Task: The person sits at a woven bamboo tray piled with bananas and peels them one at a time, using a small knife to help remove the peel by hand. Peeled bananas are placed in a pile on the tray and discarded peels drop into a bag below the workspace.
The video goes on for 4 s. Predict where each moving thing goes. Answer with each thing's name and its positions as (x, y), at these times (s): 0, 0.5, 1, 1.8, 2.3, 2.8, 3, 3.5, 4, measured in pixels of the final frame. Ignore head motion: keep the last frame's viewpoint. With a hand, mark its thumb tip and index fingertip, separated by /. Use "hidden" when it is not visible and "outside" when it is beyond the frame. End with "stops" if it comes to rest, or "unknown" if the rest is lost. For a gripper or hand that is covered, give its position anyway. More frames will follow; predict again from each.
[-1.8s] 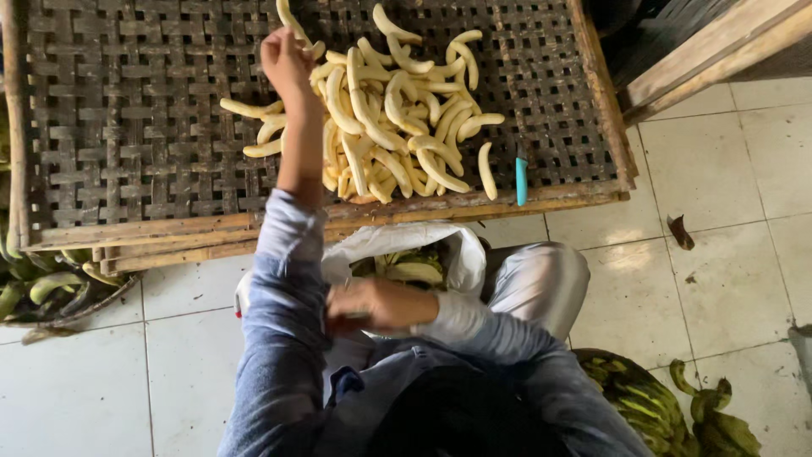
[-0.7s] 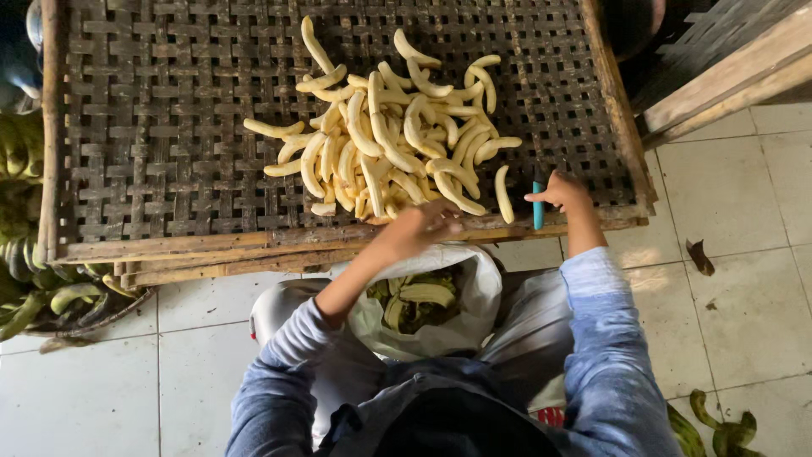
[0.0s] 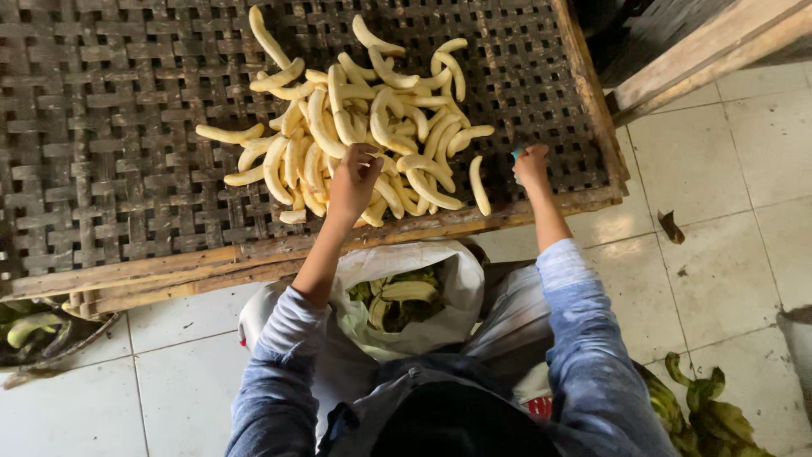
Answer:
small knife with teal handle: (519, 156) (479, 163) (404, 144) (314, 117) (342, 97) (331, 121) (327, 117) (316, 165) (309, 175)
slim peeled banana: (477, 185) (436, 170) (389, 152) (333, 157) (340, 156) (339, 154) (341, 153) (327, 152) (322, 152)
left hand: (379, 161)/(373, 153) (396, 142)/(392, 135) (352, 138)/(369, 132) (285, 120)/(284, 95) (298, 120)/(292, 90) (300, 116)/(312, 96) (304, 113)/(314, 95) (278, 122)/(288, 106) (275, 123)/(288, 115)
right hand: (518, 133)/(527, 134) (459, 178)/(488, 169) (392, 150)/(385, 153) (315, 135)/(321, 126) (343, 116)/(345, 118) (322, 137)/(330, 128) (332, 122)/(343, 119) (344, 181)/(334, 151) (340, 191)/(322, 164)

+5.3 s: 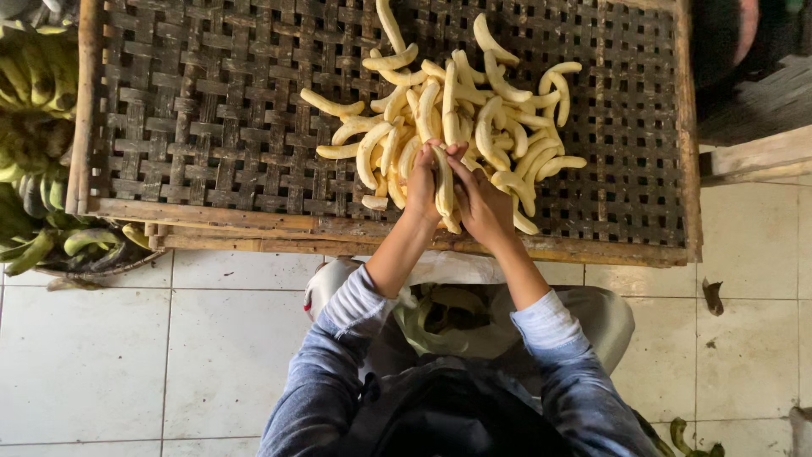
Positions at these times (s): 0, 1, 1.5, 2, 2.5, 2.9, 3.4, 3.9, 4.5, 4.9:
small knife with teal handle: hidden (613, 186) (651, 195) (634, 186) (608, 172) (611, 183) (624, 201) (623, 204) (617, 205) (625, 205)
slim peeled banana: (444, 184) (604, 215) (652, 214) (667, 205) stops
peeled banana: (521, 222) (521, 222) (521, 222) (551, 216) (608, 174) (636, 134) (713, 131) (723, 129) (758, 132) (797, 146)
left hand: (424, 144)/(438, 141) (571, 172)/(590, 162) (635, 178)/(631, 164) (541, 202)/(549, 171) (567, 179)/(565, 157) (556, 111)/(560, 104) (586, 103)/(566, 72) (584, 102)/(557, 68) (590, 103)/(568, 68) (599, 117)/(580, 87)
right hand: (457, 186)/(451, 157) (597, 185)/(601, 189) (636, 215)/(659, 200) (625, 207)/(649, 186) (605, 185)/(620, 170) (621, 197)/(609, 178) (633, 214)/(627, 184) (631, 214)/(627, 185) stops

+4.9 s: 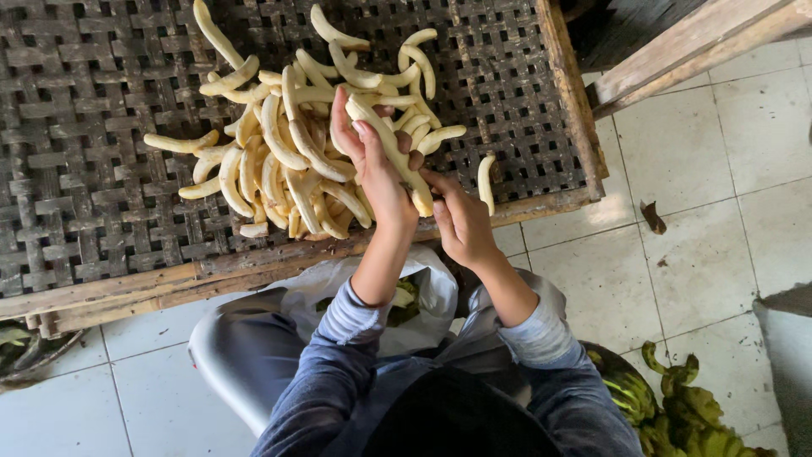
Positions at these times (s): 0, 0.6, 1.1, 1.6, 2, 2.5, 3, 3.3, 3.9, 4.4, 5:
small knife with teal handle: (433, 194) (412, 189) hidden hidden hidden (523, 136) (450, 160) (422, 196) (444, 165) (547, 190) (431, 184)
peeled banana: (392, 152) (390, 165) (400, 182) (421, 187) (474, 170) (473, 160) stops
peeled banana: (388, 177) (388, 177) (388, 177) (388, 177) (388, 177) (393, 176) (381, 131) (369, 123) (416, 159) (398, 155) (376, 130)
left hand: (357, 120)/(341, 90) (351, 118)/(365, 109) (380, 139)/(397, 133) (417, 150)/(434, 138) (502, 140)/(504, 125) (418, 193)/(429, 171) (357, 102)/(354, 78) (326, 99)/(318, 60) (402, 114)/(422, 86) (374, 117)/(378, 94) (332, 105)/(324, 78)
right hand: (436, 199)/(425, 172) (423, 197)/(415, 169) (426, 190)/(417, 159) (441, 168)/(435, 142) (541, 148)/(562, 112) (525, 146)/(544, 113) (453, 174)/(456, 142) (421, 206)/(431, 166) (444, 158)/(445, 149) (524, 198)/(523, 187) (440, 196)/(434, 164)

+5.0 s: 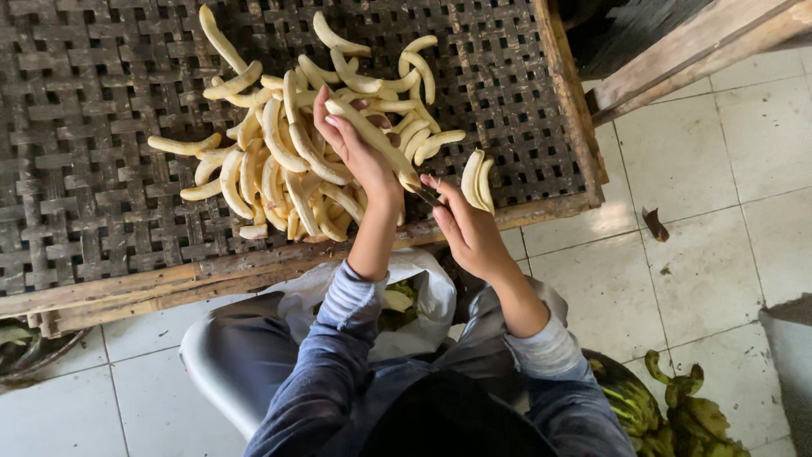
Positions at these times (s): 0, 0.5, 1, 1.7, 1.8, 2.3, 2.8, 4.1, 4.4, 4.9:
small knife with teal handle: (429, 197) (422, 202) (427, 206) hidden hidden hidden (504, 137) (435, 191) (424, 201) (427, 205)
peeled banana: (376, 142) (367, 142) (380, 157) (409, 177) (414, 182) (424, 199) (453, 169) stops
peeled banana: (438, 140) (438, 140) (438, 140) (438, 140) (438, 140) (438, 140) (438, 140) (386, 124) (376, 126) (384, 135)
left hand: (331, 118)/(324, 92) (320, 117)/(311, 89) (340, 120)/(341, 96) (381, 137)/(391, 117) (389, 140)/(398, 122) (406, 157)/(420, 143) (468, 165)/(462, 141) (334, 111)/(335, 70) (322, 109)/(325, 76) (339, 111)/(346, 84)
right hand: (437, 209)/(432, 177) (429, 213)/(423, 182) (426, 211)/(423, 180) (432, 192)/(430, 164) (434, 189)/(430, 160) (433, 173)/(429, 147) (506, 146)/(523, 116) (444, 200)/(439, 168) (433, 210)/(427, 177) (432, 204)/(430, 178)

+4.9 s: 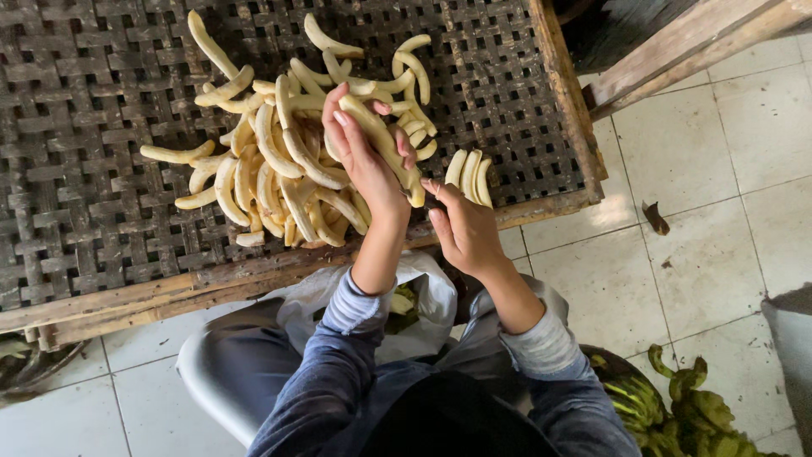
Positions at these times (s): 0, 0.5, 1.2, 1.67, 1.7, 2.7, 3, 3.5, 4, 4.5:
small knife with teal handle: (429, 209) hidden hidden hidden hidden (461, 134) (441, 132) (450, 185) (452, 188) (457, 164)
peeled banana: (386, 145) (408, 162) (428, 186) (459, 178) (459, 182) (460, 163) stops
peeled banana: (343, 79) (343, 79) (343, 79) (343, 79) (343, 79) (329, 52) (378, 109) (380, 125) (399, 141) (412, 156)
left hand: (338, 117)/(343, 90) (386, 127)/(399, 111) (426, 148)/(441, 145) (480, 152)/(474, 126) (480, 152)/(477, 124) (335, 42)/(317, 19) (328, 85)/(315, 60) (329, 97)/(336, 72) (369, 98)/(390, 81) (381, 111)/(407, 95)
right hand: (435, 209)/(432, 182) (432, 192)/(429, 162) (445, 168)/(441, 147) (509, 161)/(524, 127) (511, 161)/(526, 126) (465, 145)/(479, 114) (448, 150)/(441, 126) (416, 185)/(426, 165) (424, 180)/(431, 174) (432, 159)/(437, 153)

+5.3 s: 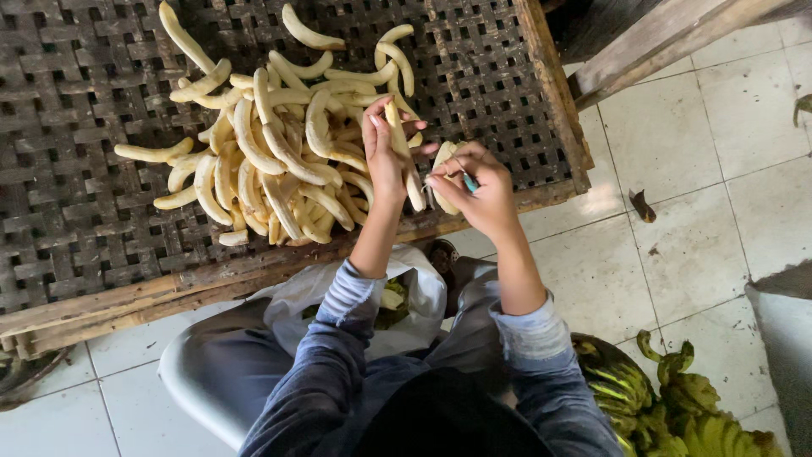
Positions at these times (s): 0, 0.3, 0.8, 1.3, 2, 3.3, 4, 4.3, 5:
small knife with teal handle: (466, 178) (641, 187) (408, 209) (386, 212) (478, 152) (380, 212) (394, 204) (398, 209) hidden
peeled banana: (403, 155) (396, 157) (383, 146) (371, 150) (384, 204) (336, 155) (361, 179) (361, 187) (375, 207)
left hand: (375, 118)/(390, 100) (364, 117)/(379, 95) (335, 116)/(357, 90) (317, 119)/(339, 90) (384, 157)/(419, 152) (282, 124)/(293, 97) (307, 138)/(329, 112) (289, 140)/(324, 128) (342, 142)/(355, 151)
right hand: (433, 180)/(442, 174) (712, 175)/(700, 147) (410, 220)/(411, 180) (399, 222)/(386, 195) (498, 174)/(489, 155) (390, 221)/(378, 192) (394, 212)/(389, 183) (398, 216)/(389, 191) (394, 207)/(388, 178)

